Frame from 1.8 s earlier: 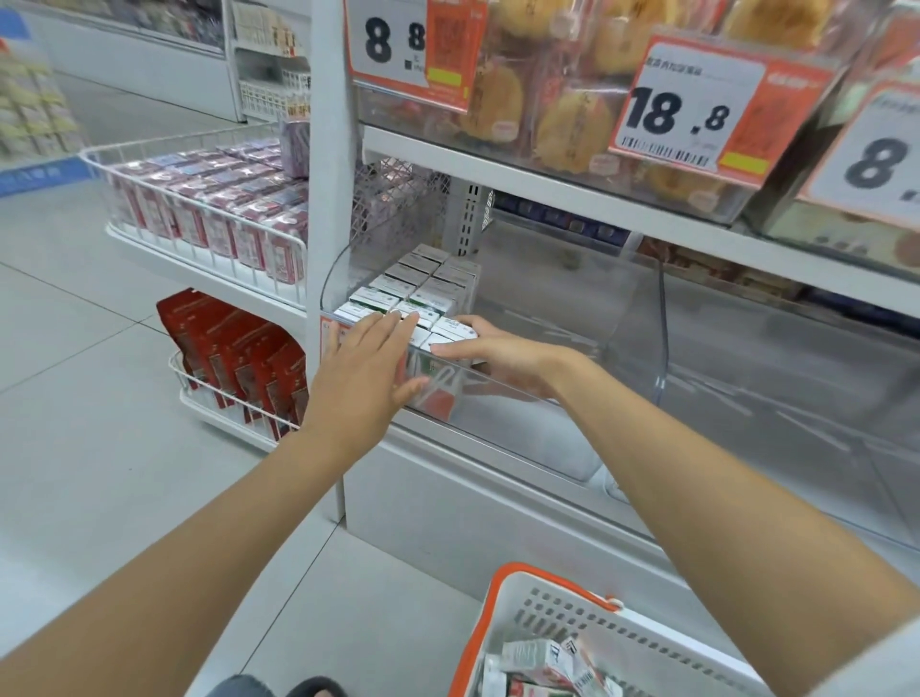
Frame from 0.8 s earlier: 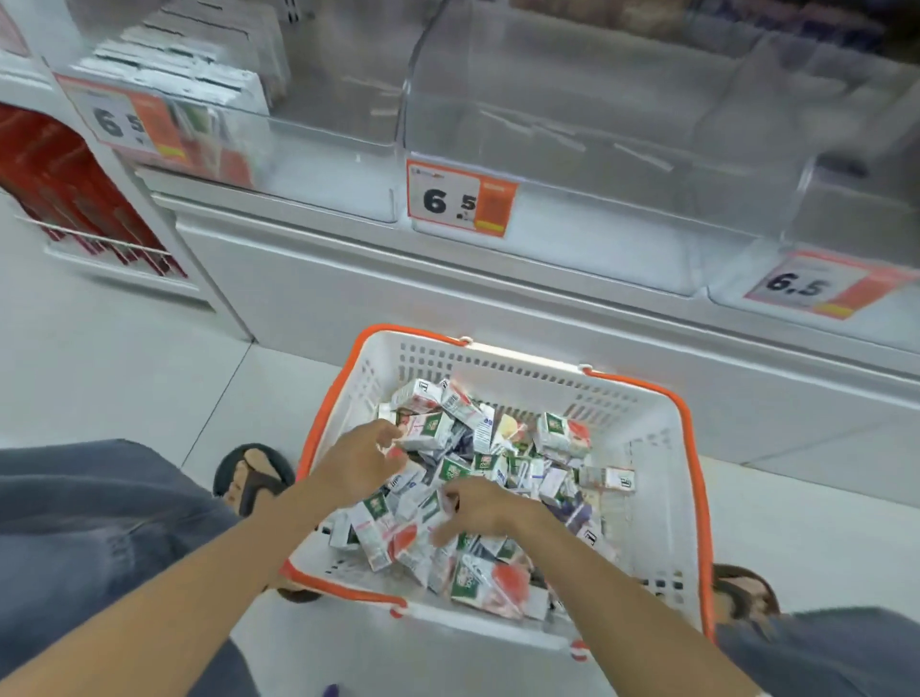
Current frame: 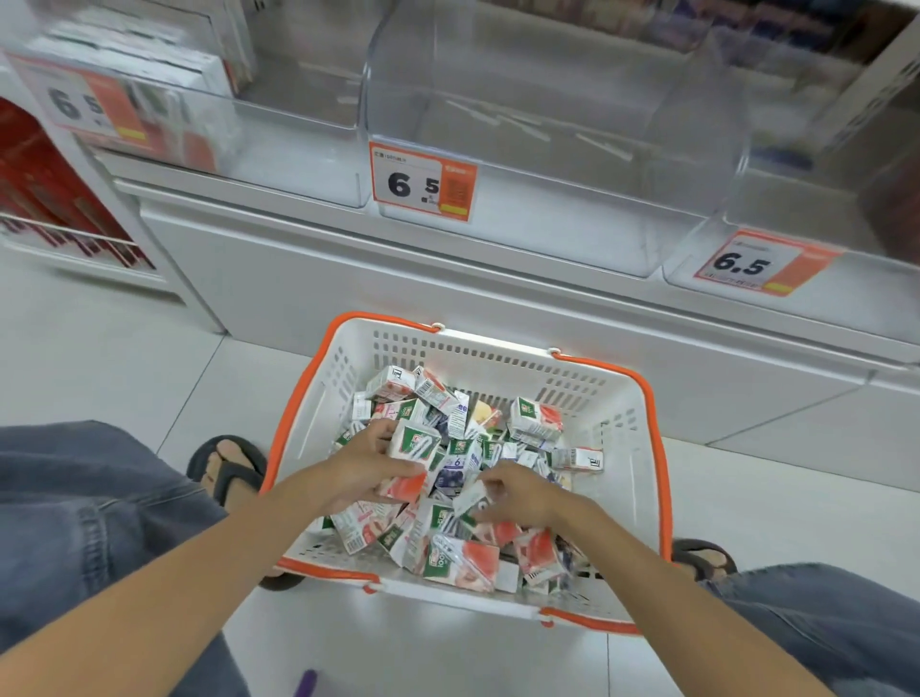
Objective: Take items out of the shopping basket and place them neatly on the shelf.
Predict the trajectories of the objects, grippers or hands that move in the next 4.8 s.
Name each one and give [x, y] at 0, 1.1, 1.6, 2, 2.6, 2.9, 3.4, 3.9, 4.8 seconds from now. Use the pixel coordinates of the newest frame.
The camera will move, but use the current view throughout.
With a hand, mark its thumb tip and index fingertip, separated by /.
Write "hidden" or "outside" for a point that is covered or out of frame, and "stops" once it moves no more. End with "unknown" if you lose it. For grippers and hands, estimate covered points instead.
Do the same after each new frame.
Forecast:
white peach juice cartons: [408, 460] outside [224, 49] [195, 35] stops
white peach juice cartons: hidden hidden hidden hidden hidden hidden [403, 434] [403, 427] outside
left hand: [427, 473]/[415, 436] [198, 95]/outside [169, 88]/[154, 29] [189, 97]/[154, 42] [362, 430]/[355, 423] [411, 456]/[406, 446] [420, 448]/[416, 423] [416, 434]/[398, 407] [230, 109]/outside
right hand: [478, 517]/[499, 506] outside [199, 56]/[227, 37] [208, 66]/[237, 17] [497, 456]/[493, 437] [464, 496]/[469, 466] [450, 459]/[447, 444] [432, 430]/[427, 414] outside

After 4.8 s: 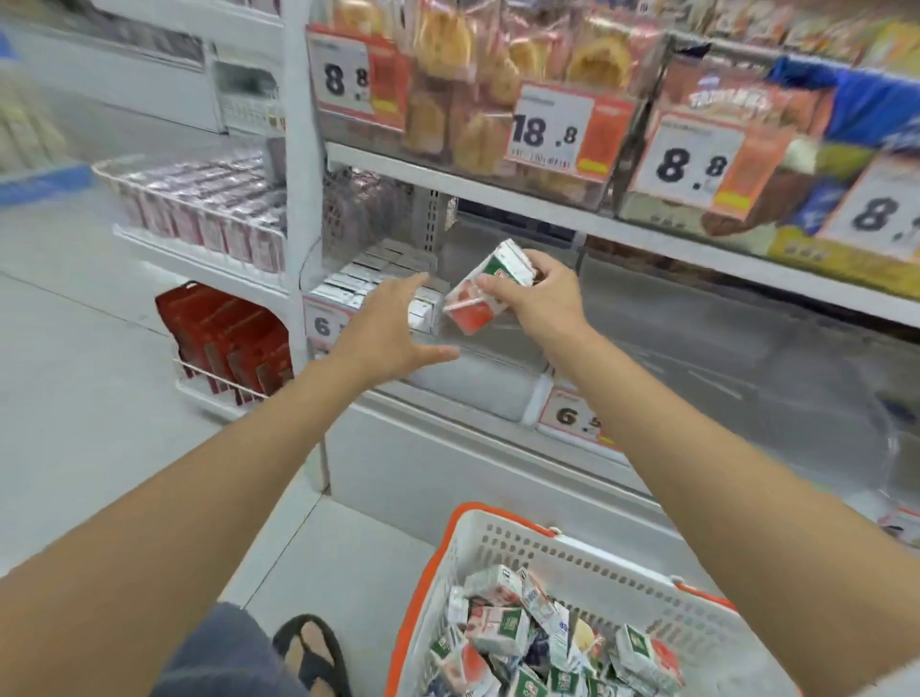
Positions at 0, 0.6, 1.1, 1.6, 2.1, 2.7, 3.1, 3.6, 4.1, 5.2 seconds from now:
white peach juice cartons: [489, 286] [441, 274] [441, 267] [453, 280] hidden hidden hidden hidden hidden hidden
white peach juice cartons: hidden hidden hidden hidden hidden [506, 649] [473, 613] [516, 525] [484, 295] [428, 333]
left hand: [461, 355]/[425, 274] [433, 340]/[404, 278] [438, 339]/[402, 275] [491, 529]/[469, 495] [499, 663]/[489, 641] [518, 681]/[509, 653] [485, 629]/[473, 600] [546, 594]/[516, 518] [432, 361]/[402, 286] [488, 587]/[472, 563]
right hand: [477, 284]/[498, 268] [420, 283]/[445, 261] [416, 293]/[439, 286] [536, 536]/[523, 515] outside/[530, 680] outside/[527, 642] [507, 685]/[510, 647] [517, 546]/[515, 483] [460, 296]/[496, 258] [546, 612]/[539, 591]

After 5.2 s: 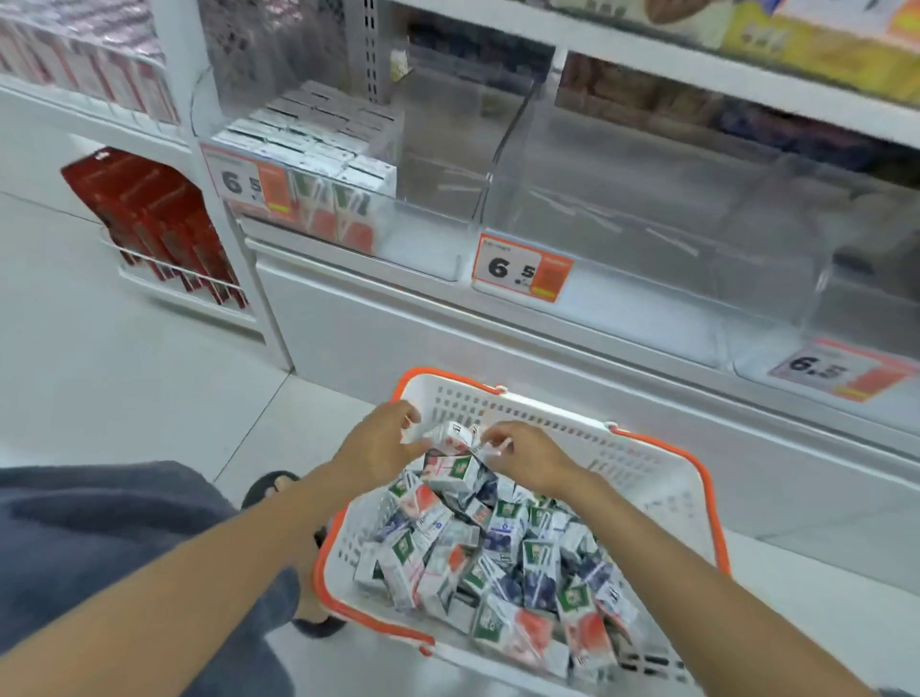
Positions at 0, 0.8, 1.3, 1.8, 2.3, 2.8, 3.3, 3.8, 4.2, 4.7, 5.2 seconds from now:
white grape juice cartons: hidden [518, 501] [480, 520] [544, 460] [602, 209] [527, 224] [528, 221] [511, 225] stops
left hand: [429, 441]/[416, 423] [524, 493]/[513, 500] [486, 523]/[474, 490] [551, 450]/[518, 428] [561, 263]/[506, 162] [514, 260]/[484, 188] [512, 260]/[481, 190] [512, 260]/[478, 187] [512, 257]/[481, 196] [507, 260]/[473, 182] [523, 516]/[511, 486]
right hand: [485, 460]/[482, 444] [522, 513]/[517, 466] [541, 573]/[541, 542] [562, 452]/[553, 429] [592, 218]/[606, 176] [513, 224]/[500, 223] [511, 212]/[503, 226] [502, 238]/[501, 219] [517, 214]/[504, 220] [527, 204]/[526, 187] [594, 584]/[593, 547]

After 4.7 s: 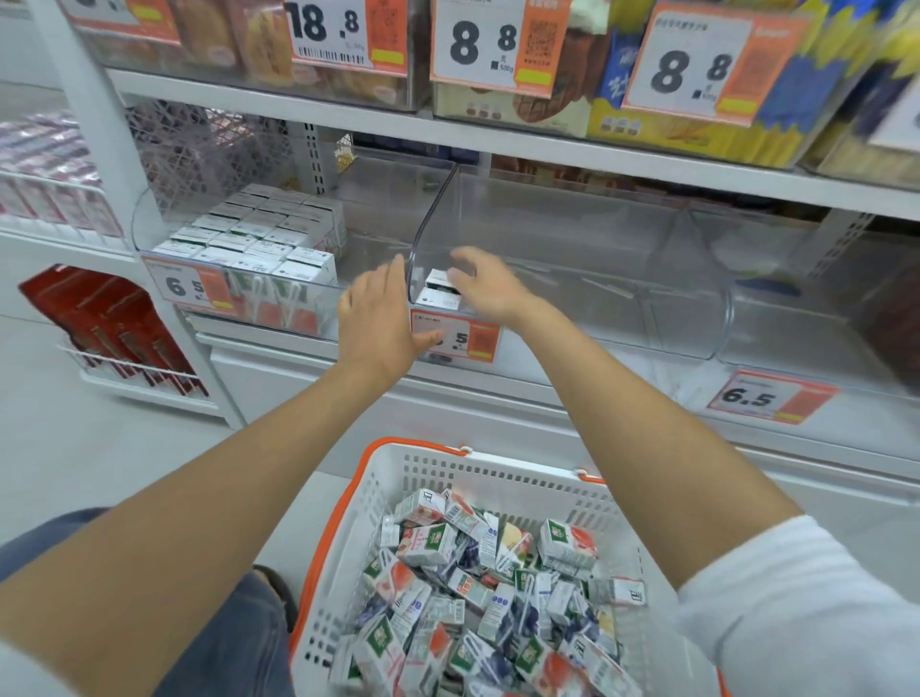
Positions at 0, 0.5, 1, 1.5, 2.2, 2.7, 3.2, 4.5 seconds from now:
white peach juice cartons: hidden hidden [534, 590] [476, 603] [489, 527] [425, 446] [313, 255] [315, 243]
left hand: [442, 328]/[400, 262] [496, 584]/[483, 551] [545, 614]/[534, 581] [478, 616]/[469, 583] [468, 479]/[481, 503] [439, 445]/[433, 407] [273, 226]/[285, 235] [289, 250]/[271, 228]
right hand: [455, 275]/[455, 258] [578, 651]/[576, 607] [575, 583]/[561, 578] [546, 688]/[544, 665] [495, 534]/[489, 497] [418, 476]/[428, 403] [299, 268]/[332, 215] [303, 259]/[336, 220]

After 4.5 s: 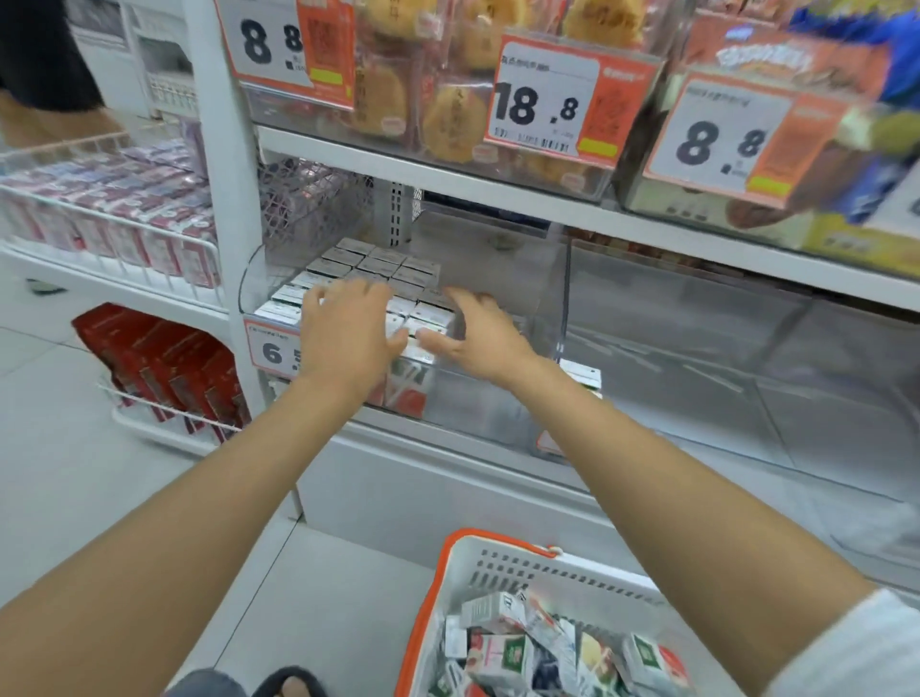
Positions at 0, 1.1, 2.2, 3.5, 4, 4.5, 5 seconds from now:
white grape juice cartons: hidden outside [630, 657] [577, 347] [572, 347] [585, 348] [585, 348]
left hand: [408, 323]/[387, 297] outside [657, 661]/[651, 677] [621, 433]/[558, 310] [613, 430]/[557, 317] [613, 564]/[596, 529] outside
right hand: [418, 333]/[448, 290] outside/[670, 693] [651, 645]/[629, 595] [576, 366]/[576, 326] [572, 360]/[573, 319] [644, 548]/[635, 532] outside

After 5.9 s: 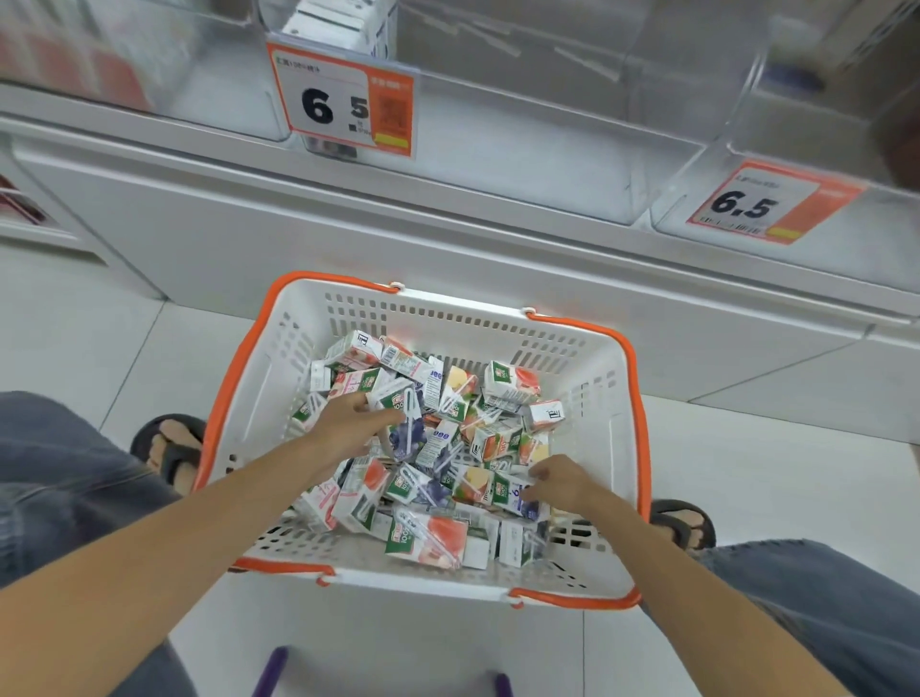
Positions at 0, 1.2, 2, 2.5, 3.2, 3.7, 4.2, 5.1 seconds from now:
white grape juice cartons: [515, 497] outside [398, 44] stops
white peach juice carton: hidden hidden hidden hidden [463, 374] [414, 401] [408, 369] [680, 131]
white orange juice carton: hidden hidden hidden hidden hidden [493, 435] [448, 374] outside
left hand: [405, 421]/[388, 419] [401, 15]/outside [379, 98]/outside [394, 349]/[375, 307] [471, 396]/[451, 392] [424, 422]/[396, 390] [435, 375]/[402, 356] [703, 147]/[686, 94]
right hand: [523, 499]/[536, 487] outside [385, 59]/[388, 46] [493, 338]/[481, 327] [488, 381]/[481, 380] [476, 452]/[514, 424] [420, 410]/[445, 326] [913, 99]/outside

